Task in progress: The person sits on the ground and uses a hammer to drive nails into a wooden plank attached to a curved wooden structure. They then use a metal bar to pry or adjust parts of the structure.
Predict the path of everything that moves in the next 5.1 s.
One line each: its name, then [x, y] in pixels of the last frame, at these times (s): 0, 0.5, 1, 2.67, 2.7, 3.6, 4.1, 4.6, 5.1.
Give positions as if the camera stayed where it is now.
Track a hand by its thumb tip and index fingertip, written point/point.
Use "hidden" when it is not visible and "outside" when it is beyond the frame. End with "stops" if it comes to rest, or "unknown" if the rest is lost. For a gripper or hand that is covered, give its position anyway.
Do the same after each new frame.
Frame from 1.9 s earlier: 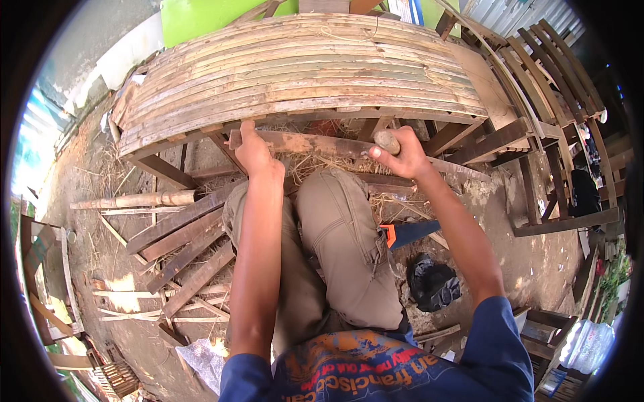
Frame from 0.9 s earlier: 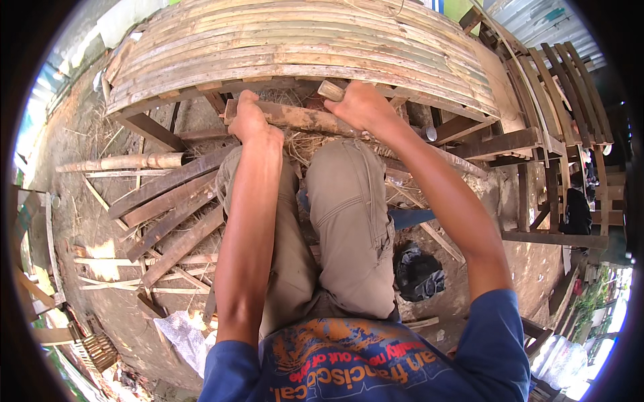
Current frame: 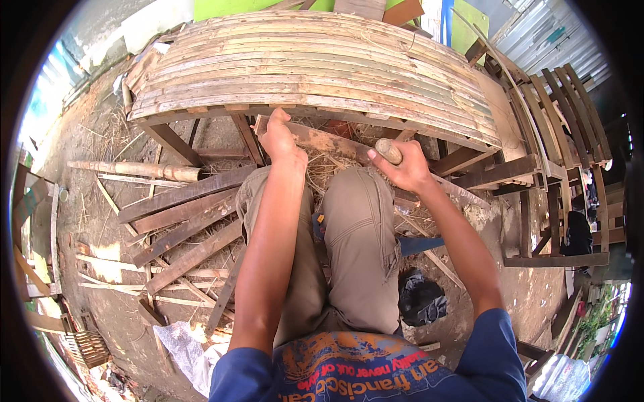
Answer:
long brown wooden plank: [366, 154] [336, 145] [398, 164] [370, 156] [367, 156] stops
claw hammer with wooden handle: [397, 161] [386, 156] [371, 153] [411, 152] [412, 151] [392, 129] [395, 139] stops
left hand: [287, 112]/[283, 108] [282, 115]/[280, 111] [279, 118]/[276, 114] [283, 115]/[273, 119] [283, 116]/[274, 118] [285, 112]/[267, 126] [281, 116]/[278, 115] [282, 119]/[275, 122] [285, 121]/[278, 121]
right hand: [370, 156]/[378, 156] [342, 149]/[358, 139] [322, 148]/[344, 136] [398, 126]/[407, 145] [404, 124]/[412, 146] [360, 98]/[377, 117] [356, 108]/[353, 120] [352, 104]/[353, 121] [358, 111]/[354, 128]

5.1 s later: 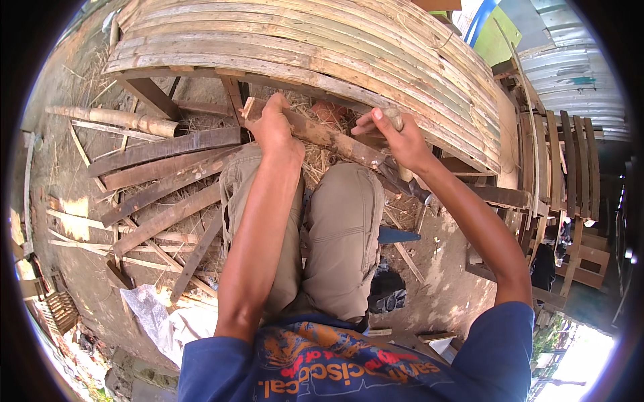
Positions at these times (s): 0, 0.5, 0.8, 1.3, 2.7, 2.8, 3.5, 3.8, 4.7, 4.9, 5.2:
long brown wooden plank: [366, 156] [359, 151] [343, 141] [341, 140] [374, 155] [376, 154] [360, 149] [347, 146] [311, 127] [318, 132] [335, 140]
claw hammer with wooden handle: [402, 153] [393, 154] [381, 152] [373, 139] [430, 180] [427, 176] [390, 136] [381, 135] [351, 156] [367, 157] [389, 166]
left hand: [285, 100]/[276, 96] [284, 103]/[279, 101] [285, 100]/[280, 99] [283, 99]/[278, 98] [276, 85]/[271, 85] [278, 85]/[272, 85] [277, 94]/[274, 92] [276, 98]/[276, 96] [283, 103]/[281, 104] [281, 103]/[278, 104] [276, 98]/[268, 96]
right hand: [374, 110]/[362, 124] [365, 117]/[358, 108] [345, 124]/[348, 113] [335, 111]/[346, 119] [431, 138]/[421, 159] [415, 131]/[408, 152] [347, 98]/[361, 124] [340, 106]/[346, 122] [317, 119]/[318, 120] [331, 122]/[329, 117] [367, 143]/[371, 138]

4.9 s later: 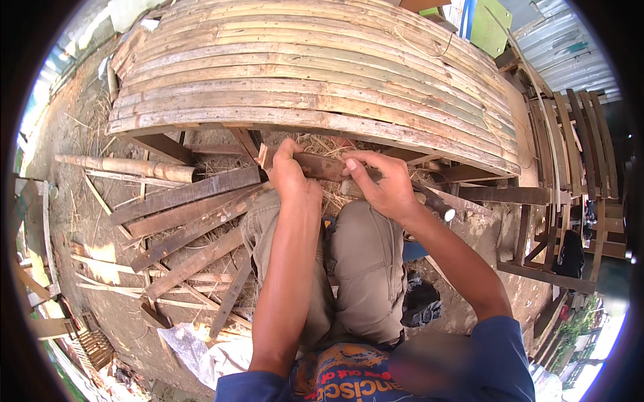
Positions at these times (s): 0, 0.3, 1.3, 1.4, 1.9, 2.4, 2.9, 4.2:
long brown wooden plank: [337, 170] [355, 173] [398, 175] [405, 178] [393, 176] [382, 184] [358, 195] [377, 203]
claw hammer with wooden handle: [390, 193] [413, 201] [355, 236] [354, 233] [388, 268] [432, 278] [476, 304] [374, 258]
left hand: [296, 145]/[292, 145] [289, 140]/[281, 138] [261, 121]/[264, 118] [273, 113]/[276, 112] [255, 120]/[251, 123] [239, 153]/[244, 158] [256, 174]/[257, 177] [313, 212]/[319, 183]
right hand: [349, 163]/[346, 156] [389, 182]/[392, 175] [349, 240]/[358, 234] [348, 236]/[356, 231] [385, 265]/[381, 265] [438, 267]/[430, 272] [490, 297]/[476, 289] [371, 249]/[369, 251]

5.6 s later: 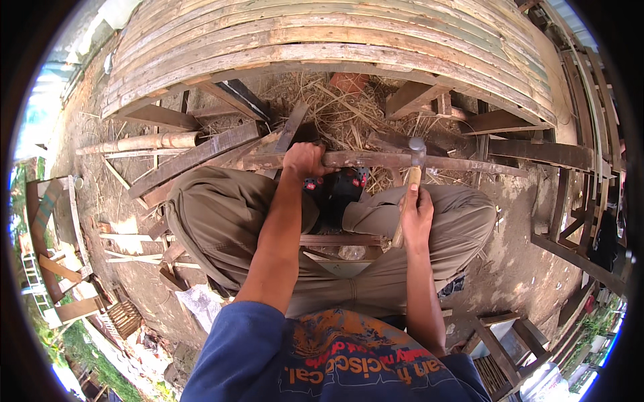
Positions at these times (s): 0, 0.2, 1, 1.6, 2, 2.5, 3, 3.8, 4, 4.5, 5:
long brown wooden plank: [377, 160] [377, 159] [376, 160] [375, 160] [371, 159] [377, 159] [379, 159] [376, 154] [380, 158] [394, 155] [383, 158]
claw hammer with wooden handle: [412, 189] [404, 196] [405, 189] [401, 191] [393, 193] [412, 190] [398, 193] [385, 187] [408, 187] [382, 180] [392, 188]
right hand: [410, 184]/[406, 193] [400, 189]/[399, 195] [398, 189]/[402, 179] [399, 187]/[401, 183] [390, 193]/[398, 179] [404, 190]/[411, 179] [387, 195]/[402, 178] [376, 195]/[393, 177] [396, 189]/[416, 174] [374, 193]/[391, 174] [383, 194]/[398, 177]

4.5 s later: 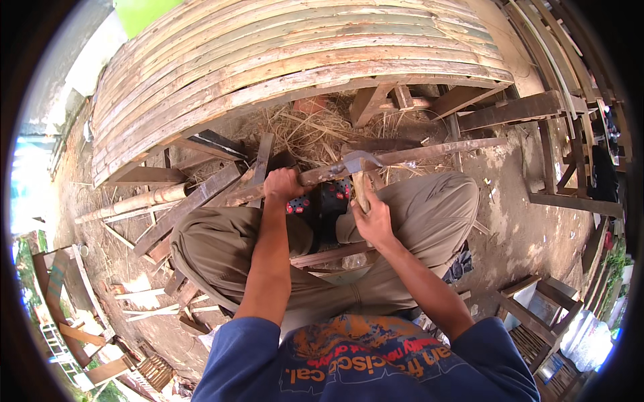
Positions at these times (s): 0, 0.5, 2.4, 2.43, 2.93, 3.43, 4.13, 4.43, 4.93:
long brown wooden plank: [368, 162] [358, 167] [363, 167] [363, 167] [350, 171] [355, 170] [353, 167] [348, 168] [353, 166]
claw hammer with wooden handle: [360, 189] [372, 194] [357, 196] [357, 196] [377, 207] [363, 206] [393, 215] [387, 199] [395, 206]
right hand: [355, 203]/[367, 181] [365, 202]/[376, 182] [344, 199]/[352, 208] [344, 199]/[352, 209] [351, 204]/[355, 215] [353, 211]/[359, 214] [359, 207]/[365, 208] [362, 198]/[365, 207] [364, 195]/[366, 203]

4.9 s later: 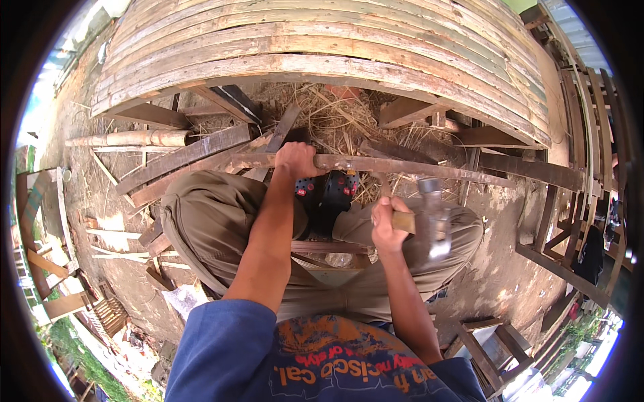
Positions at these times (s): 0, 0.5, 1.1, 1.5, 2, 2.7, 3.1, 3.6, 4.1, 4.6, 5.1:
long brown wooden plank: [369, 164] [377, 162] [370, 164] [373, 167] [373, 166] [379, 166] [384, 170] [382, 172] [381, 176] [376, 175] [381, 168]
claw hammer with wooden handle: [404, 221] [367, 196] [397, 186] [387, 185] [415, 180] [357, 191] [361, 193] [358, 185] [374, 181] [397, 188] [399, 190]
left hand: [328, 174]/[308, 157] [327, 172]/[308, 155] [325, 172]/[305, 155] [326, 171]/[306, 153] [324, 174]/[306, 154] [324, 175]/[305, 153] [325, 177]/[308, 156] [327, 178]/[306, 153] [324, 180]/[309, 155] [324, 185]/[307, 160] [311, 158]/[318, 134]
right hand: [378, 200]/[376, 208] [362, 198]/[367, 200] [377, 189]/[376, 198] [372, 187]/[372, 195] [387, 179]/[384, 183] [351, 194]/[355, 198] [355, 196]/[358, 198] [348, 193]/[352, 195] [359, 192]/[358, 201] [381, 190]/[381, 199] [383, 192]/[379, 204]

